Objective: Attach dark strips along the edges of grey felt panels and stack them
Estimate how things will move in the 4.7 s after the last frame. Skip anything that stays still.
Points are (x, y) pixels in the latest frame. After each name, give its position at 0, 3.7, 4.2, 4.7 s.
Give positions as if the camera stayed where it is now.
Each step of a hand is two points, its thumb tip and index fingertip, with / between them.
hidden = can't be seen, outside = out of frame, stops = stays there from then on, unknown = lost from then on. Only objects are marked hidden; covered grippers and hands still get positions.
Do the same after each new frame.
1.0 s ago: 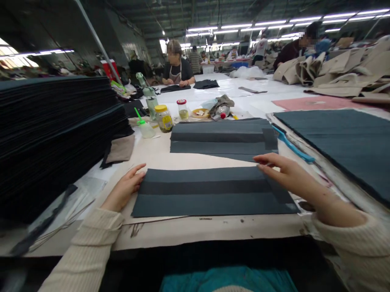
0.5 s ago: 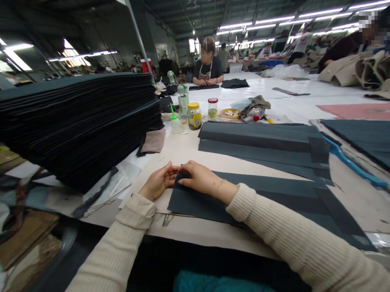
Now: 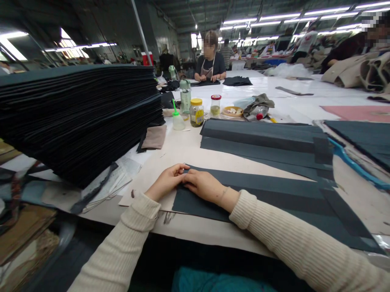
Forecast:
long dark strip: (259, 195) outside (252, 190) (253, 191)
left hand: (189, 176)/(190, 170) (191, 155)/(192, 140) (182, 166)/(187, 166) (222, 181)/(226, 172)

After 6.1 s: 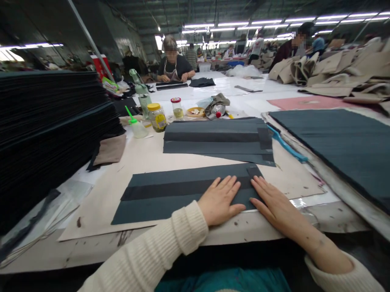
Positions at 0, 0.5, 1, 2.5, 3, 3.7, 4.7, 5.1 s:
short dark strip: (255, 174) (255, 174) (262, 176) (256, 172) (258, 170) (243, 161) (264, 186) (264, 186)
left hand: (244, 207)/(240, 184) (148, 196)/(156, 190) (262, 197)/(263, 198) (253, 165)/(253, 168) (257, 173)/(257, 176) (240, 157)/(239, 157) (263, 182)/(264, 179) (272, 196)/(266, 179)
right hand: (252, 202)/(249, 183) (269, 205)/(262, 185) (278, 208)/(269, 201) (277, 190)/(268, 184) (268, 186)/(262, 183) (268, 186)/(262, 184) (283, 179)/(278, 173) (281, 181)/(274, 176)

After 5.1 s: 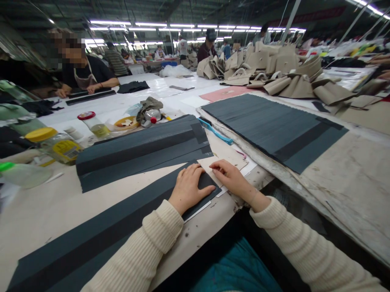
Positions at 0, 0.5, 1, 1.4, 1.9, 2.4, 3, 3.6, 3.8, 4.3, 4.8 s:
grey felt panel: (127, 226) (127, 226) (127, 226) (125, 228) (108, 237) (99, 245) (113, 233) (144, 216) stops
long dark strip: (123, 226) (123, 226) (123, 226) (119, 231) (100, 243) (91, 250) (107, 239) (141, 207) stops
grey felt panel: (149, 150) (149, 150) (149, 150) (149, 150) (149, 150) (149, 150) (149, 150) (149, 150) (149, 150) (143, 148) (137, 132)
long dark strip: (146, 148) (146, 148) (146, 148) (146, 148) (146, 148) (146, 148) (146, 148) (146, 148) (146, 148) (140, 150) (139, 170)
short dark strip: (199, 132) (199, 132) (199, 132) (199, 132) (199, 132) (199, 132) (199, 132) (199, 132) (199, 132) (196, 129) (204, 145)
left hand: (213, 188)/(206, 173) (205, 197)/(200, 171) (193, 223)/(198, 200) (177, 208)/(182, 200) (166, 189)/(169, 190) (165, 194)/(165, 190) (168, 193)/(170, 180) (190, 203)/(192, 186) (180, 174)/(181, 162) (184, 150)/(185, 147) (125, 122)/(132, 124)
right hand: (216, 171)/(210, 168) (222, 198)/(212, 192) (201, 198)/(195, 180) (203, 173)/(199, 167) (200, 216)/(185, 213) (215, 212)/(205, 212) (210, 195)/(203, 177) (203, 148)/(202, 145) (201, 150)/(197, 146) (195, 139)/(190, 140) (201, 153)/(195, 151)

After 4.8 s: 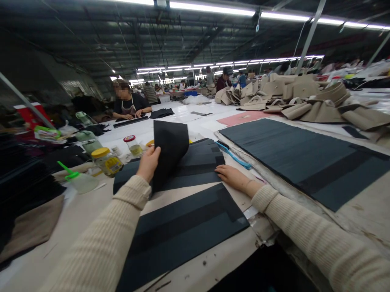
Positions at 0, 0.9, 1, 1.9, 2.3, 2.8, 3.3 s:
grey felt panel: (168, 154) (171, 241) (171, 240) (173, 241) (173, 240) (155, 253) (156, 247)
long dark strip: (167, 187) (166, 243) (165, 241) (172, 238) (170, 240) (169, 228) (170, 228)
short dark strip: (224, 169) (242, 206) (240, 204) (236, 192) (235, 191) (232, 213) (227, 199)
left hand: (161, 147)/(164, 148) (193, 260)/(202, 238) (188, 263)/(195, 240) (87, 291)/(88, 273) (80, 287)/(77, 281) (55, 268)/(68, 252) (57, 268)/(68, 244)
right hand: (220, 176)/(214, 173) (235, 203)/(230, 193) (232, 203)/(229, 193) (229, 201)/(227, 193) (227, 200)/(224, 191) (187, 208)/(183, 197) (72, 277)/(79, 266)

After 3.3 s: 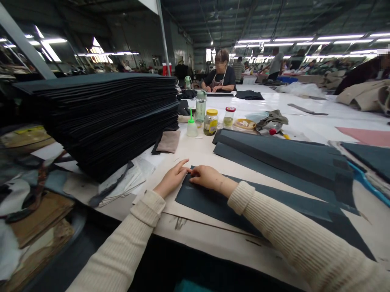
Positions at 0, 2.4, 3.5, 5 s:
short dark strip: (344, 226) (344, 226) (340, 217) (347, 221)
left hand: (187, 170)/(189, 160) outside (376, 274)/(361, 272) (364, 266)/(380, 269)

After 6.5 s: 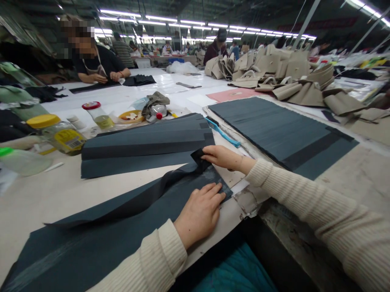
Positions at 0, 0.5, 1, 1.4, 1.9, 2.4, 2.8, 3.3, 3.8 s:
long dark strip: (137, 200) (140, 201) (144, 198) (145, 198) (146, 198) (144, 198) (138, 201) (145, 201) (152, 203)
short dark strip: (200, 157) (212, 168) (217, 163) (215, 168) (215, 177) (211, 177) stops
left hand: (219, 206)/(227, 199) (220, 204)/(226, 196) (198, 179)/(203, 176) (197, 180)/(203, 178) (193, 184)/(199, 175) (191, 185)/(196, 174) (166, 184)/(175, 170) outside (2, 267)/outside
right hand: (203, 158)/(208, 161) (224, 174)/(217, 172) (222, 165)/(217, 168) (225, 171)/(216, 171) (225, 183)/(216, 181) (209, 182)/(205, 165) (205, 194)/(203, 172) (208, 194)/(203, 172) (211, 196)/(204, 173)

